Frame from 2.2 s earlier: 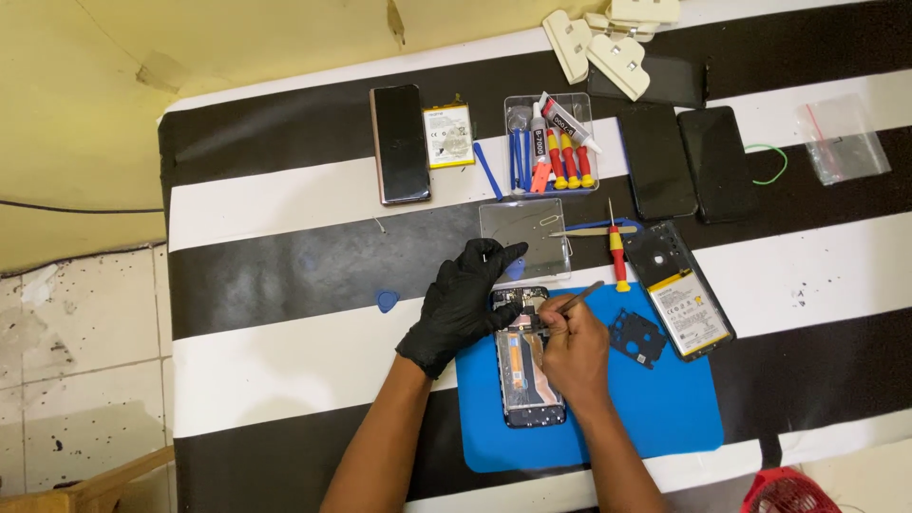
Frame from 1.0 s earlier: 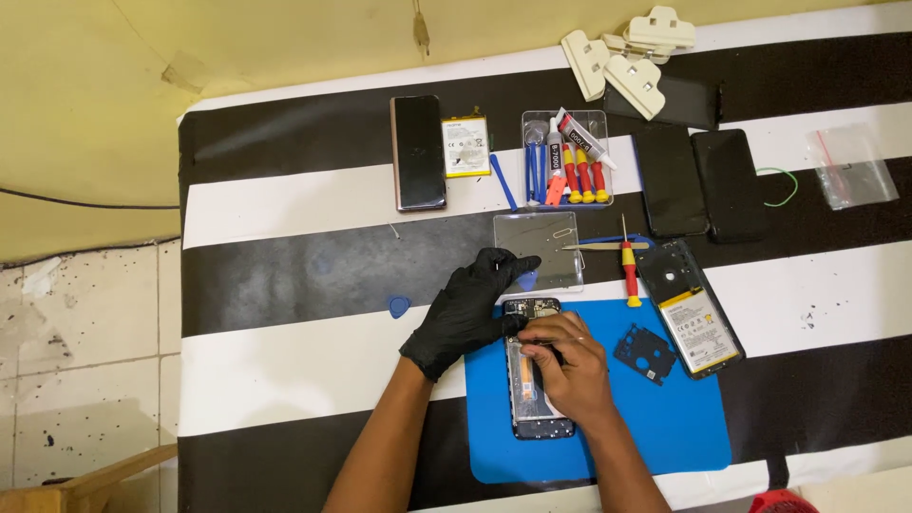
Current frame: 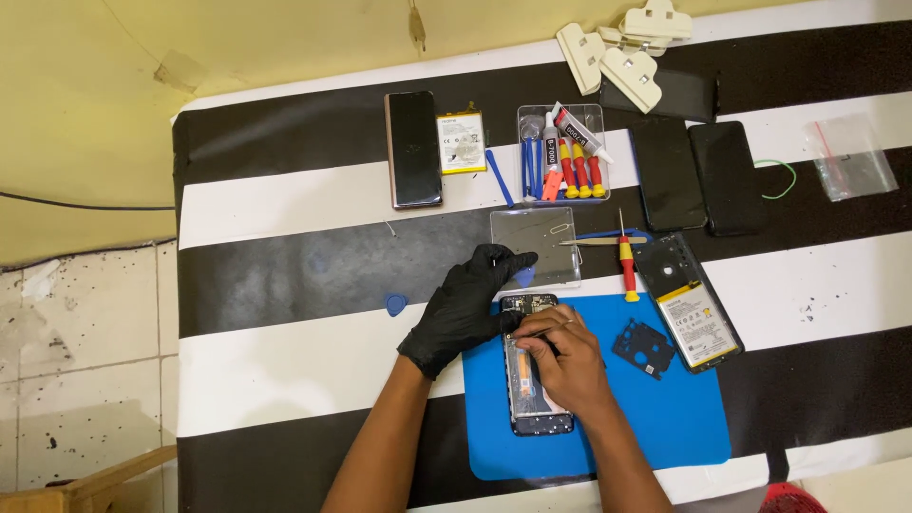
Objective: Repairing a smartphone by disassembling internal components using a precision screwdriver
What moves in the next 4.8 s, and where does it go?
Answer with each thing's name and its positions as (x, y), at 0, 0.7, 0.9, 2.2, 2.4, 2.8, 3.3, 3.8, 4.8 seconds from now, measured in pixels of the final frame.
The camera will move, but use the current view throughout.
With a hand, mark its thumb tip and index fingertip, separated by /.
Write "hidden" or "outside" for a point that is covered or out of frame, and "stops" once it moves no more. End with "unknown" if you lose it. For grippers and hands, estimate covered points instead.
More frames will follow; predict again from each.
left hand: (535, 304)/(503, 241) (543, 316)/(508, 240) (533, 323)/(519, 249) (521, 312)/(529, 257) (520, 310)/(530, 256) (524, 317)/(525, 246) (521, 319)/(528, 253) (533, 315)/(519, 243) (527, 320)/(525, 251)

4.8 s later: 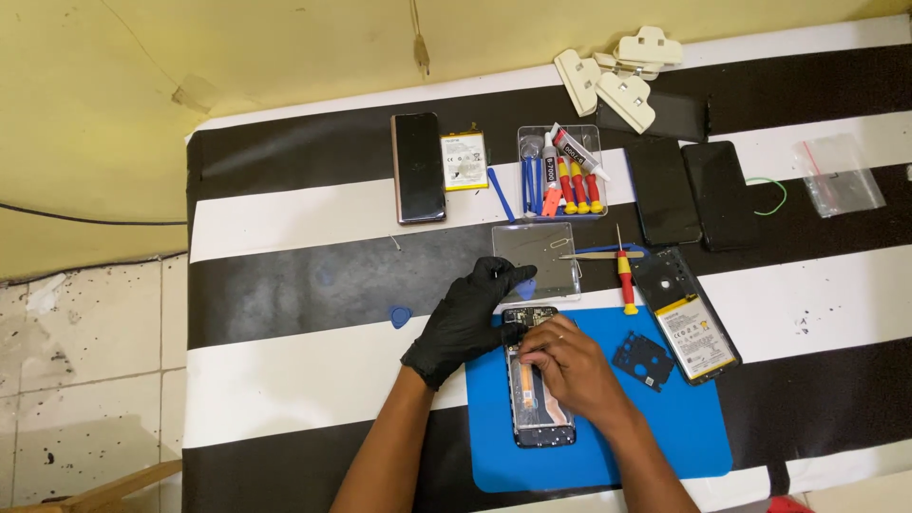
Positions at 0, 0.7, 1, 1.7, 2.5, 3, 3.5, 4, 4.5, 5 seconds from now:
metal tweezers: (540, 348) (549, 340) (576, 344) (538, 350) (526, 371) (520, 383) (520, 392) (535, 405) (541, 407) (544, 412)
left hand: (529, 332)/(527, 265) (525, 327)/(531, 270) (528, 330)/(532, 270) (519, 325)/(532, 271) (528, 342)/(535, 273) (523, 337)/(538, 274) (532, 336)/(540, 271) (534, 341)/(543, 271) (532, 366)/(544, 279) (520, 367)/(541, 280)
right hand: (520, 352)/(529, 366) (529, 354)/(532, 363) (564, 352)/(559, 364) (518, 359)/(517, 364) (548, 367)/(538, 368) (535, 369)/(512, 354) (534, 365)/(514, 354) (549, 388)/(531, 369) (561, 388)/(539, 375) (567, 390)/(541, 374)

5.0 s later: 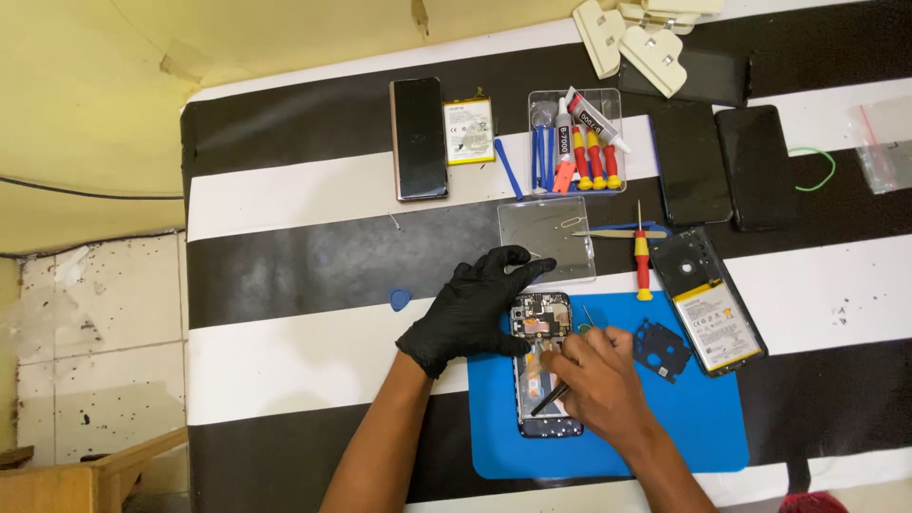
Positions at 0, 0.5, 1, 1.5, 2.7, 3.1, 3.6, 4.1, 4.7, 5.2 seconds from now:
metal tweezers: (549, 399) (564, 393) (549, 418) (559, 414) (569, 389) (563, 397) (555, 386) (535, 370) (544, 448) (568, 462)
left hand: (525, 352)/(549, 262) (534, 357)/(550, 263) (542, 370)/(551, 261) (543, 363)/(549, 257) (545, 361)/(546, 255) (540, 357)/(549, 258) (538, 335)/(547, 264) (535, 345)/(546, 264) (535, 347)/(549, 264) (532, 358)/(550, 267)
right hand: (575, 376)/(547, 360) (583, 384)/(563, 361) (538, 395)/(549, 394) (558, 389)/(567, 392) (573, 400)/(577, 386) (565, 404)/(569, 401) (567, 399)/(574, 353) (545, 374)/(539, 352) (543, 413)/(540, 403) (554, 437)/(559, 434)

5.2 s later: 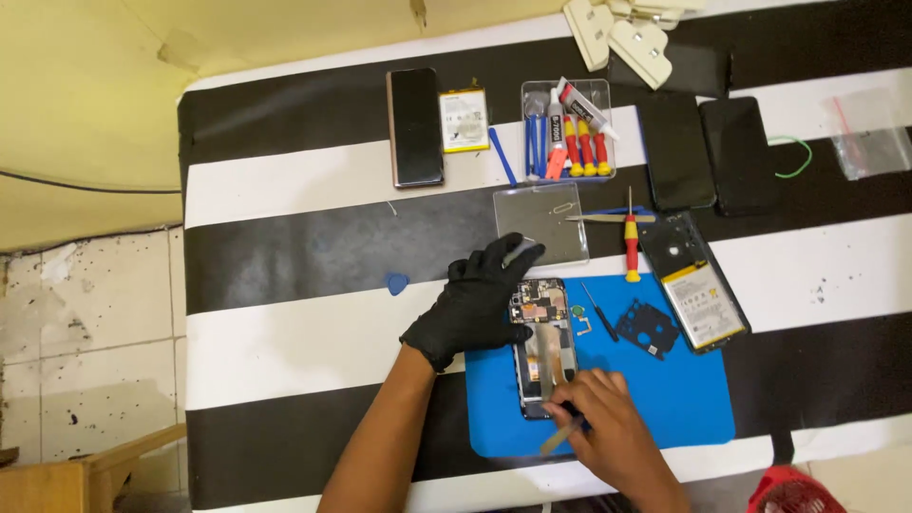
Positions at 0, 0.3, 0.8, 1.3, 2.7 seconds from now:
metal tweezers: (561, 435) (581, 412) (597, 413) (592, 405) (591, 391)
left hand: (525, 338)/(542, 248) (536, 364)/(526, 270) (538, 357)/(525, 289) (531, 360)/(525, 291) (498, 340)/(500, 282)
right hand: (548, 411)/(552, 409) (576, 395)/(576, 380) (580, 391)/(583, 381) (579, 384)/(582, 382) (589, 391)/(583, 375)

